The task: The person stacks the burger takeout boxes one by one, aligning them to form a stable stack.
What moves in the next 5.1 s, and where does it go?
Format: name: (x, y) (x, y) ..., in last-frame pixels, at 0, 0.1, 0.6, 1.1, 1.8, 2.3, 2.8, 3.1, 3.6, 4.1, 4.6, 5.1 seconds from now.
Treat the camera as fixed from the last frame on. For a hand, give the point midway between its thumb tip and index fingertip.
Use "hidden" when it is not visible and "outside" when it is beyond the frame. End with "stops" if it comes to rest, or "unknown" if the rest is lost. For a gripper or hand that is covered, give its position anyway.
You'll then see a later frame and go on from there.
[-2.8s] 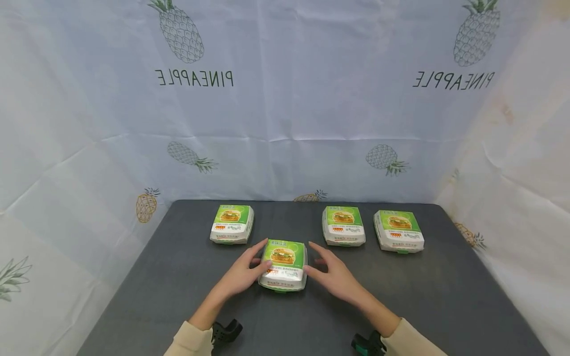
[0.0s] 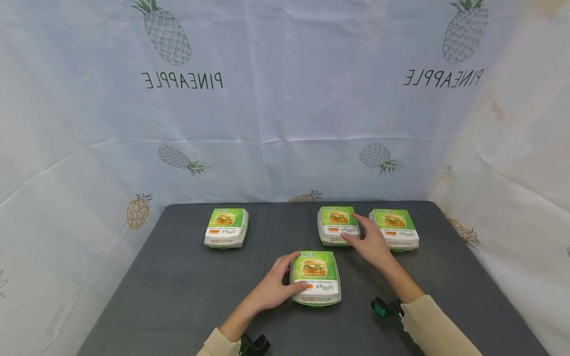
green and white burger box: (338, 225) (338, 225) (339, 225) (340, 225) (344, 217) (344, 228) (340, 243) (334, 251) (333, 252) (331, 255) (322, 257) (317, 263)
right hand: (349, 225) (348, 224) (347, 227) (349, 227) (356, 223) (357, 234) (353, 248) (348, 256) (347, 258) (345, 258) (343, 261) (335, 265)

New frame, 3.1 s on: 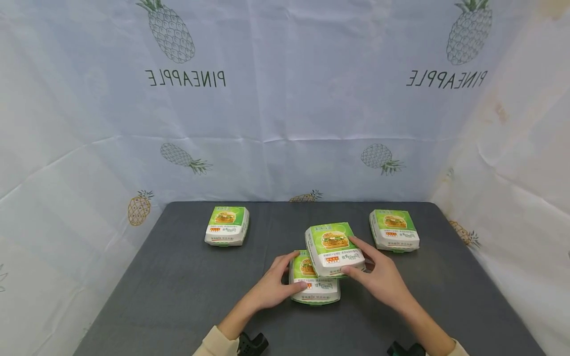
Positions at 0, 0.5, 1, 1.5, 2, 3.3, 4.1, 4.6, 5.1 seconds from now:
green and white burger box: (334, 250) (333, 252) (331, 254) (323, 256) (317, 262) stops
left hand: (303, 270) (301, 267) (310, 260) (305, 259) (298, 263) stops
right hand: (348, 256) (347, 257) (345, 258) (343, 261) (335, 264) (378, 238) (409, 227) (407, 232) (406, 233)

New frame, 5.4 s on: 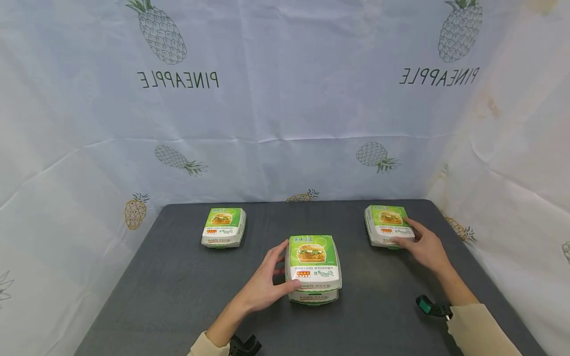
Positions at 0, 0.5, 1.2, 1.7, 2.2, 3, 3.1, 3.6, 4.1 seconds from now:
green and white burger box: (389, 225) (385, 222) (370, 219) (358, 221) (344, 227) (322, 226) (321, 226) (324, 231) (325, 232)
left hand: (294, 262) (294, 263) (295, 262) (295, 262) (295, 263) (291, 255) (289, 254) (305, 245) (308, 239)
right hand: (402, 229) (399, 225) (388, 223) (378, 225) (364, 231) (341, 230) (340, 230) (342, 235) (348, 235)

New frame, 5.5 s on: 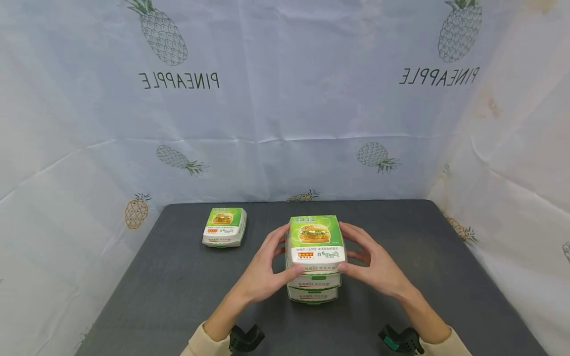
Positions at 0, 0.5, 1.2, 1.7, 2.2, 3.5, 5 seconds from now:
green and white burger box: (224, 226) (224, 226) (224, 226) (224, 226) (226, 226) (231, 217) (258, 197)
left hand: (296, 248) (293, 247) (251, 234) (224, 228) (214, 226) (218, 221) (244, 202)

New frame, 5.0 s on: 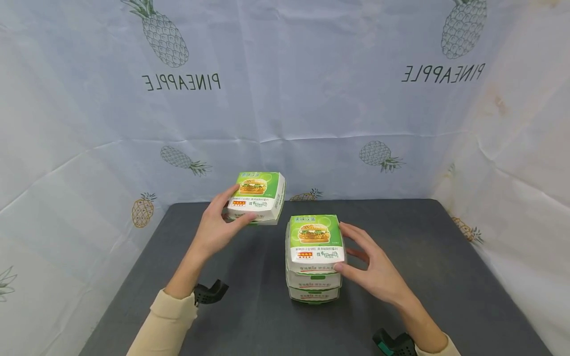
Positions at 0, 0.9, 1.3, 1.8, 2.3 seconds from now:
green and white burger box: (256, 197) (289, 201) (300, 208) (306, 212) (309, 214)
left hand: (244, 201) (275, 205) (286, 212) (294, 216) (294, 219)
right hand: (339, 247) (339, 247) (344, 244) (338, 228) (336, 219)

